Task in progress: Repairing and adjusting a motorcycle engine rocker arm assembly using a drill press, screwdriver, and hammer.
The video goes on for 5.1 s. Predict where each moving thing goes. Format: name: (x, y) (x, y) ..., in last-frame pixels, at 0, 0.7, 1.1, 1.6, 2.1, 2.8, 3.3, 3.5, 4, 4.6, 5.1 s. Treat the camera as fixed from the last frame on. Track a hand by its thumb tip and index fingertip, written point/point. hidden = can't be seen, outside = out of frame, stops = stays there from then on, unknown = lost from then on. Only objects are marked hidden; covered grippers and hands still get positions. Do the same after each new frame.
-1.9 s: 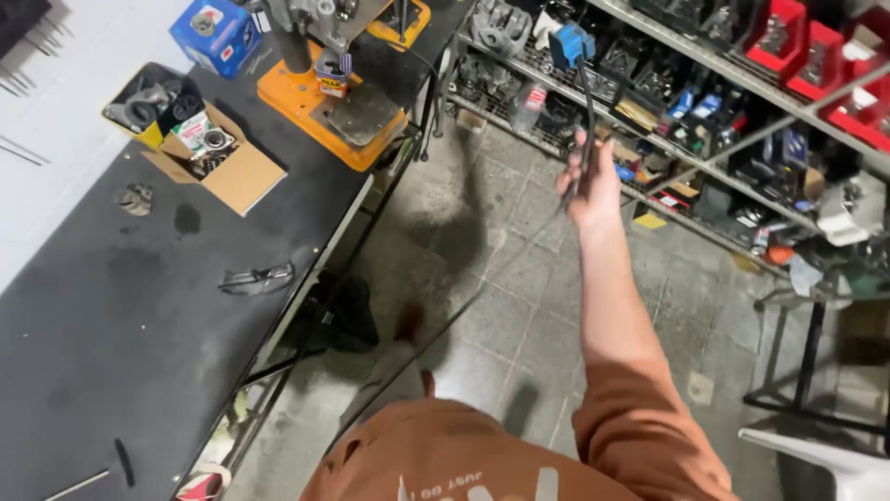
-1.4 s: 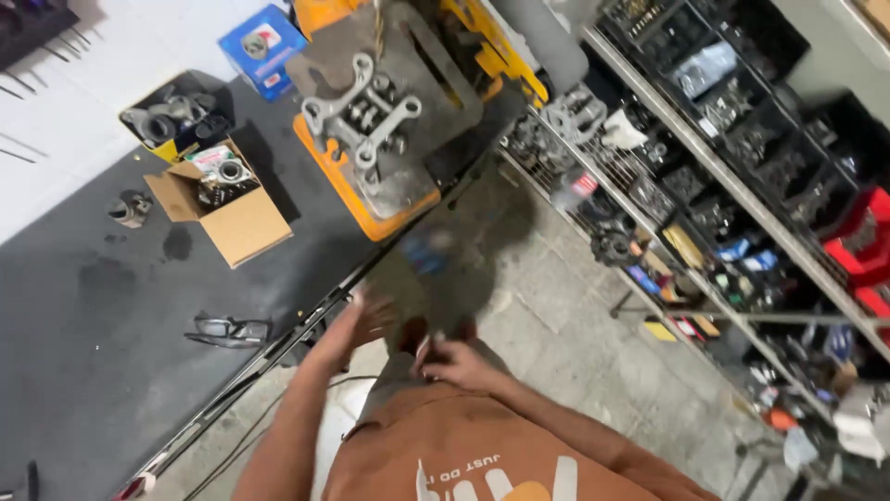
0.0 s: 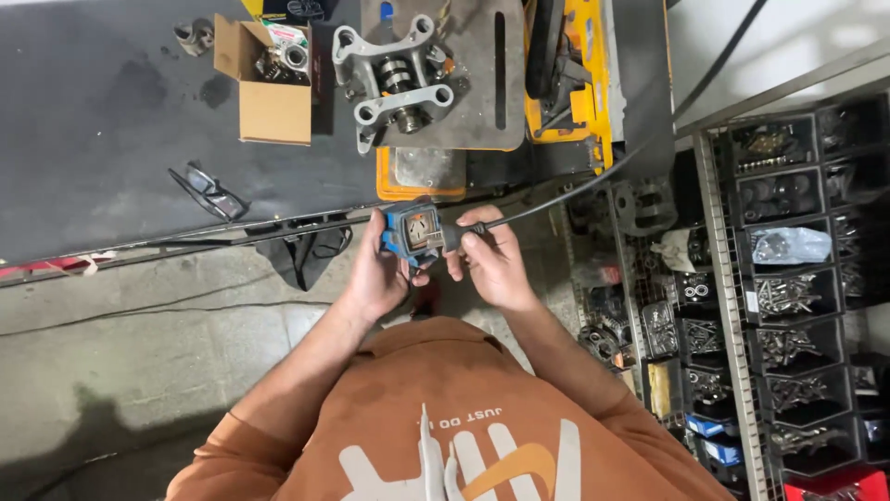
blue extension cord socket: (412, 232) (398, 235) (390, 242) (312, 229) (434, 191) (244, 242) (316, 169) (320, 159) (303, 177) (290, 183) hidden
black power plug with cord: (459, 234) (412, 233) (400, 249) (317, 241) (457, 214) (130, 235) (284, 166) (317, 156) (282, 169) (294, 176) hidden
left hand: (373, 212)/(422, 222) (369, 215)/(411, 229) (361, 216)/(411, 229) (265, 233)/(323, 238) (361, 231)/(428, 194) (250, 270)/(238, 238) (311, 195)/(297, 161) (320, 181)/(301, 148) (314, 201)/(278, 170) (304, 213)/(258, 178) outside
right hand: (470, 238)/(466, 224) (425, 246)/(425, 227) (401, 255)/(397, 240) (338, 257)/(328, 243) (793, 124)/outside (81, 123)/(59, 92) (343, 158)/(340, 149) (394, 159)/(393, 156) (314, 171)/(314, 150) (321, 219)/(322, 187) (443, 308)/(447, 301)

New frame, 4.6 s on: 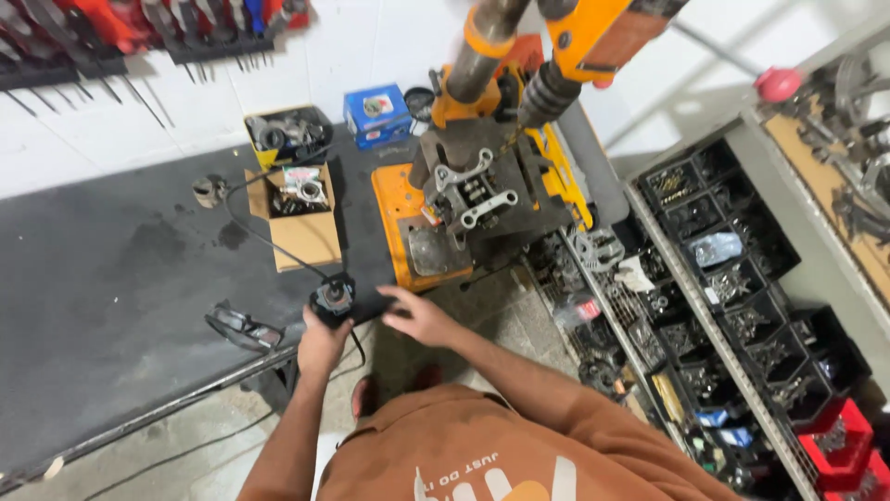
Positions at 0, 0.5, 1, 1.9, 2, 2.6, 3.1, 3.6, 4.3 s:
drill press feed handle with red knobs: (702, 42) (702, 42) (702, 42) (746, 13) (746, 4) (682, 29) (711, 16) (691, 32) (685, 38)
left hand: (351, 323)/(300, 302) outside (518, 20)/(505, 8) (522, 220)/(488, 144) (517, 216)/(489, 141) (495, 217)/(479, 138) (499, 211)/(477, 141) (493, 218)/(476, 149) (493, 220)/(476, 151)
right hand: (390, 321)/(382, 293) (487, 378)/(486, 371) (522, 397)/(520, 393) outside outside outside outside/(784, 9) (856, 8)/(802, 49) (856, 39)/(795, 69)

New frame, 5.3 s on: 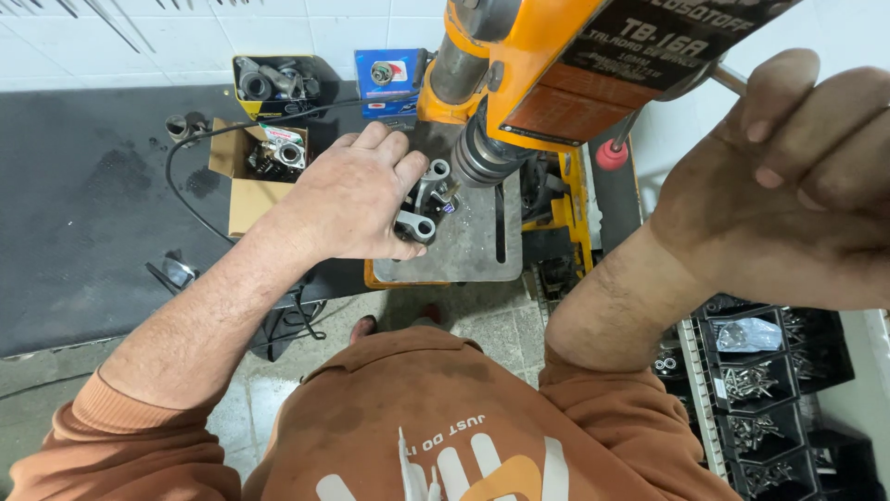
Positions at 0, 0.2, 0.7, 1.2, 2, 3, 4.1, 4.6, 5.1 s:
drill press feed handle with red knobs: (681, 92) (679, 91) (677, 92) (709, 85) (717, 90) (712, 91) stops
right hand: outside/(834, 214) outside/(827, 221) outside/(815, 230) outside/(812, 243) outside/(809, 263) (886, 314)/(798, 277) outside/(790, 272) outside/(785, 266) outside/(785, 269)

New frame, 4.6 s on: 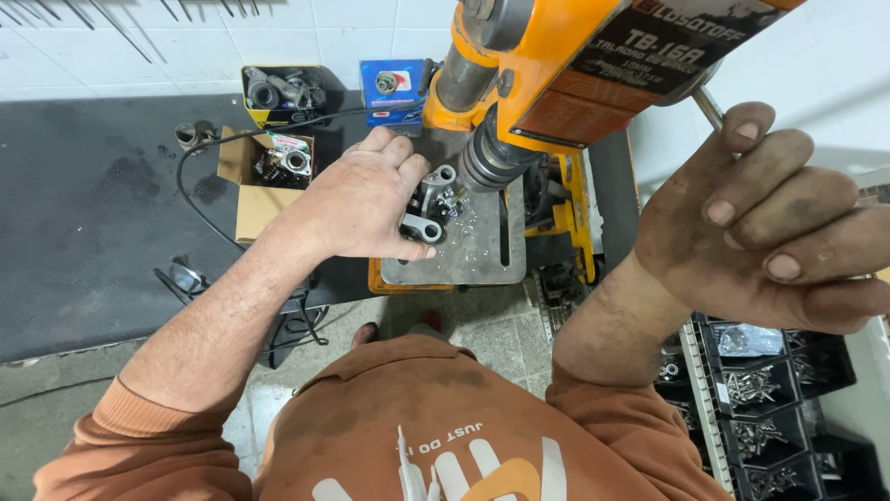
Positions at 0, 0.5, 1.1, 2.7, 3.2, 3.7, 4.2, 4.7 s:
metal rocker arm assembly: (428, 206) (428, 206) (427, 211) (402, 214) (426, 211) stops
drill press feed handle with red knobs: (701, 96) (699, 96) (715, 89) hidden (681, 92) (681, 97) (723, 99) (719, 102)
left hand: (424, 257)/(413, 171) (425, 257)/(413, 172) (422, 258)/(414, 170) (406, 265)/(389, 175) (420, 261)/(409, 171) (419, 267)/(411, 175) stops
right hand: (884, 326)/(778, 266) (881, 320)/(779, 269) outside/(803, 254) unknown

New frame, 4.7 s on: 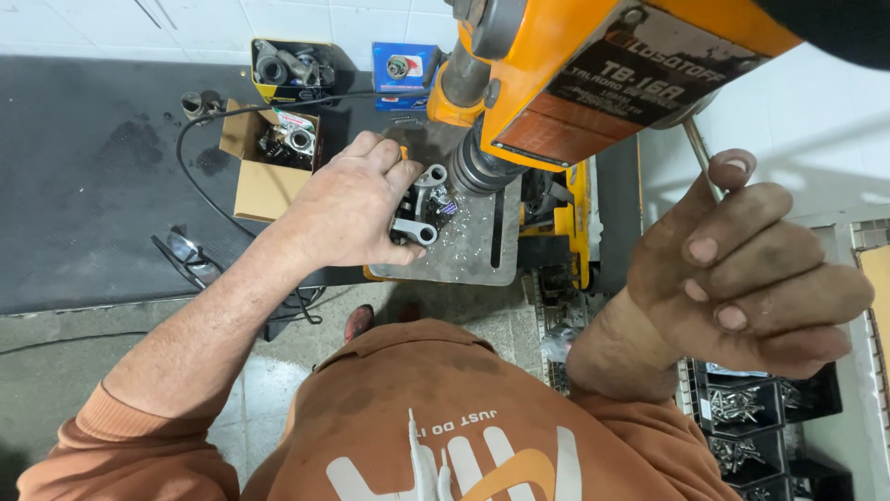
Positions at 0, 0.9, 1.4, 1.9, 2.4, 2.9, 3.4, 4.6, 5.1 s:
metal rocker arm assembly: (420, 206) (422, 206) (422, 208) (378, 273) (361, 273) (350, 283) (402, 339) (545, 312) (543, 298)
drill press feed handle with red knobs: (688, 125) (686, 127) (698, 116) (705, 110) (709, 106) (703, 125) (697, 228) stops
left hand: (411, 257)/(411, 163) (415, 254)/(413, 162) (412, 255)/(412, 164) (365, 311)/(366, 217) (363, 314)/(340, 223) (361, 330)/(327, 235) (400, 407)/(383, 280) unknown

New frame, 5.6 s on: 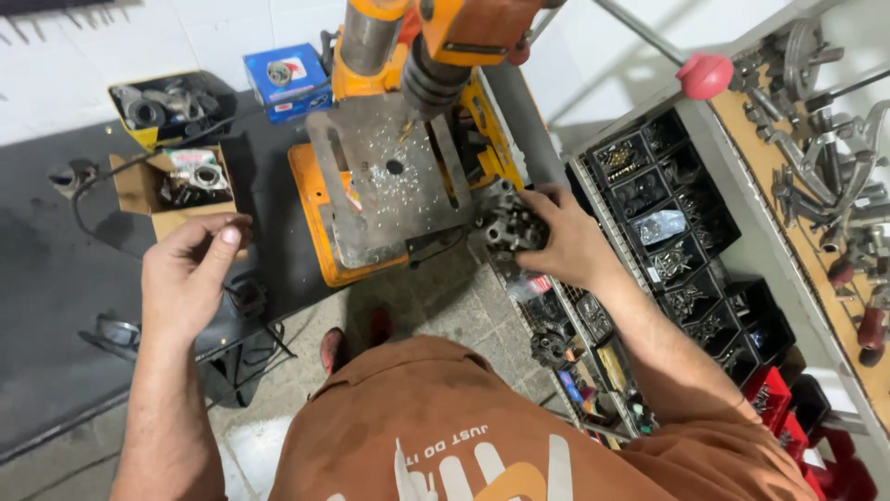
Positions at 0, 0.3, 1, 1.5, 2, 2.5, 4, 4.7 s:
metal rocker arm assembly: (512, 223) (516, 222) (443, 401) (382, 498) outside outside outside outside
left hand: (233, 225)/(240, 217) (247, 257)/(251, 247) (424, 454)/(384, 385) outside/(292, 498) outside outside outside unknown
right hand: (522, 256)/(516, 191) (524, 265)/(519, 204) (438, 411)/(408, 410) outside outside (44, 454)/(41, 432) outside unknown

